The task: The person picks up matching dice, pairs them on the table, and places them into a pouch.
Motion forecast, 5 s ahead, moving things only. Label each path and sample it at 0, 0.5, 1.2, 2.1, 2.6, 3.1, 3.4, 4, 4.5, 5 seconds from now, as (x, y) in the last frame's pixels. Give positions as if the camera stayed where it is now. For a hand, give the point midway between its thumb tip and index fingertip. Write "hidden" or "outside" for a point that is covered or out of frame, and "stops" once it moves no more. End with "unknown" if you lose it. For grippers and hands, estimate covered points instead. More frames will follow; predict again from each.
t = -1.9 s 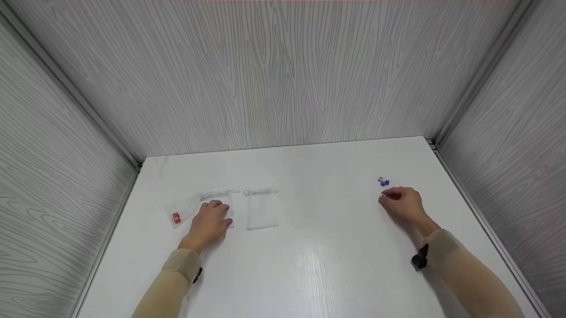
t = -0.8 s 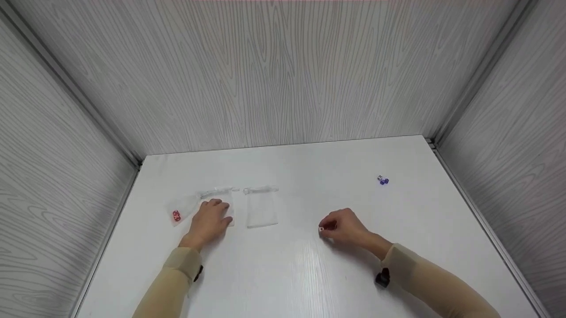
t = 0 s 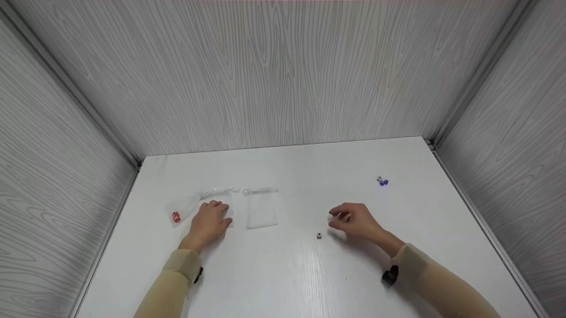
sheer white drawstring pouch: (221, 204) (221, 204) (221, 204) (221, 204) (221, 204) (221, 204) (221, 204) (220, 205) (216, 190) (218, 176)
white die: (379, 178) (380, 178) (380, 178) (368, 180) (332, 212) (324, 233) stops
right hand: (326, 215) (365, 183) (374, 174) (362, 175) (328, 208) (320, 230) (318, 231) (319, 232) (321, 228) (317, 219)

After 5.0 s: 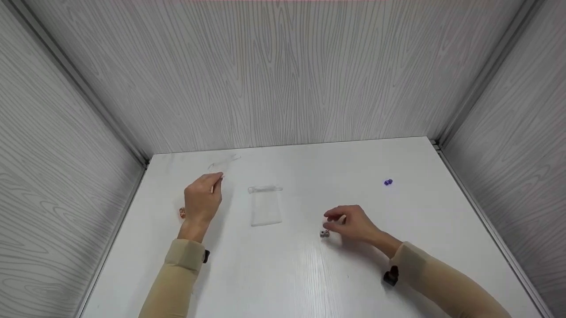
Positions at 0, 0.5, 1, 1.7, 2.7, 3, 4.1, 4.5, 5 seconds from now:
sheer white drawstring pouch: (223, 173) (258, 177) (283, 184) (300, 197) (309, 203) (311, 203) (304, 202) (290, 199) (277, 201)
left hand: (219, 172) (255, 182) (283, 193) (285, 183) (295, 188) (302, 190) (296, 190) (280, 190) (267, 193)
right hand: (321, 217) (300, 193) (291, 179) (304, 178) (316, 185) (313, 189) (312, 190) (317, 197) (323, 220)

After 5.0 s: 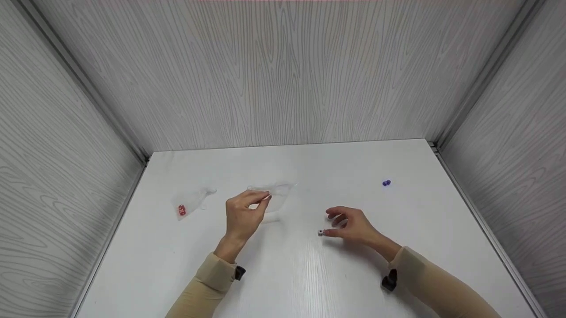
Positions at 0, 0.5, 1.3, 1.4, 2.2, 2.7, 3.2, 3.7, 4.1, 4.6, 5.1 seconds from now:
sheer white drawstring pouch: (276, 199) (278, 199) (282, 198) (282, 198) (286, 198) (291, 198) (289, 204) stops
white die: (320, 232) (320, 232) (320, 232) (320, 232) (320, 232) (320, 232) (320, 232) (320, 232) (320, 232) (321, 232) (319, 217)
white die: (325, 232) (325, 232) (326, 230) (326, 230) (319, 199) (305, 186) (278, 221) stops
left hand: (267, 191) (269, 191) (272, 191) (272, 190) (276, 191) (283, 190) (278, 191) stops
right hand: (322, 219) (320, 226) (321, 227) (321, 226) (314, 196) (299, 183) (307, 181) (318, 207) (316, 221) (315, 228) (314, 214)

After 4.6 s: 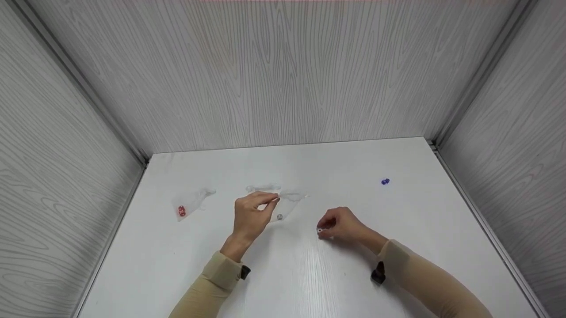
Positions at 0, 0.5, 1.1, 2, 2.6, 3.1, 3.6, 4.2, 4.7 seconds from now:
sheer white drawstring pouch: (287, 207) (286, 207) (288, 206) (288, 205) (298, 208) (301, 209) (302, 214) (292, 206) (247, 217)
white die: (319, 231) (318, 216) (305, 190) (286, 216) (309, 215) (311, 218) (313, 223) (300, 211) (254, 224)
white die: (279, 216) (280, 217) (282, 217) (282, 219) (307, 218) (310, 221) (312, 227) (299, 214) (253, 227)
left hand: (275, 193) (275, 193) (277, 193) (278, 192) (285, 198) (289, 202) (283, 199) (258, 200) (218, 205)
right hand: (314, 227) (313, 213) (302, 188) (296, 194) (300, 195) (304, 194) (309, 196) (318, 183) (276, 196)

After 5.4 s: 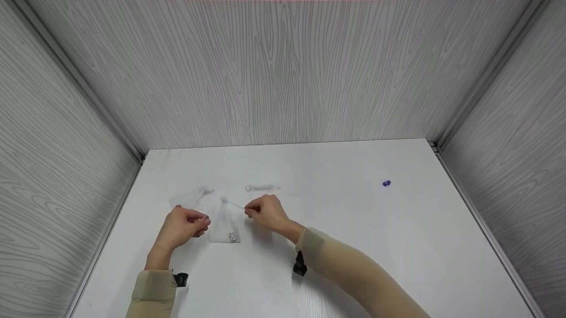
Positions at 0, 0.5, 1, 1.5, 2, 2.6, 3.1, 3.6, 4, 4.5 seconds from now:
sheer white drawstring pouch: (225, 223) (226, 225) (224, 209) stops
white die: (233, 235) (233, 236) (231, 219) (228, 216) stops
white die: (232, 239) (233, 241) (230, 224) (228, 220) stops
blue die: (388, 182) (388, 182) (388, 182) (388, 182) (388, 182) (388, 182) (388, 182) (388, 182) (388, 183) (367, 189)
left hand: (206, 217) (214, 224) (211, 206) (207, 203) (208, 188) (271, 198) (274, 205) stops
right hand: (242, 206) (233, 223) (232, 206) (232, 205) (246, 191) (326, 180) (383, 172) (384, 178) (385, 178) (363, 184)

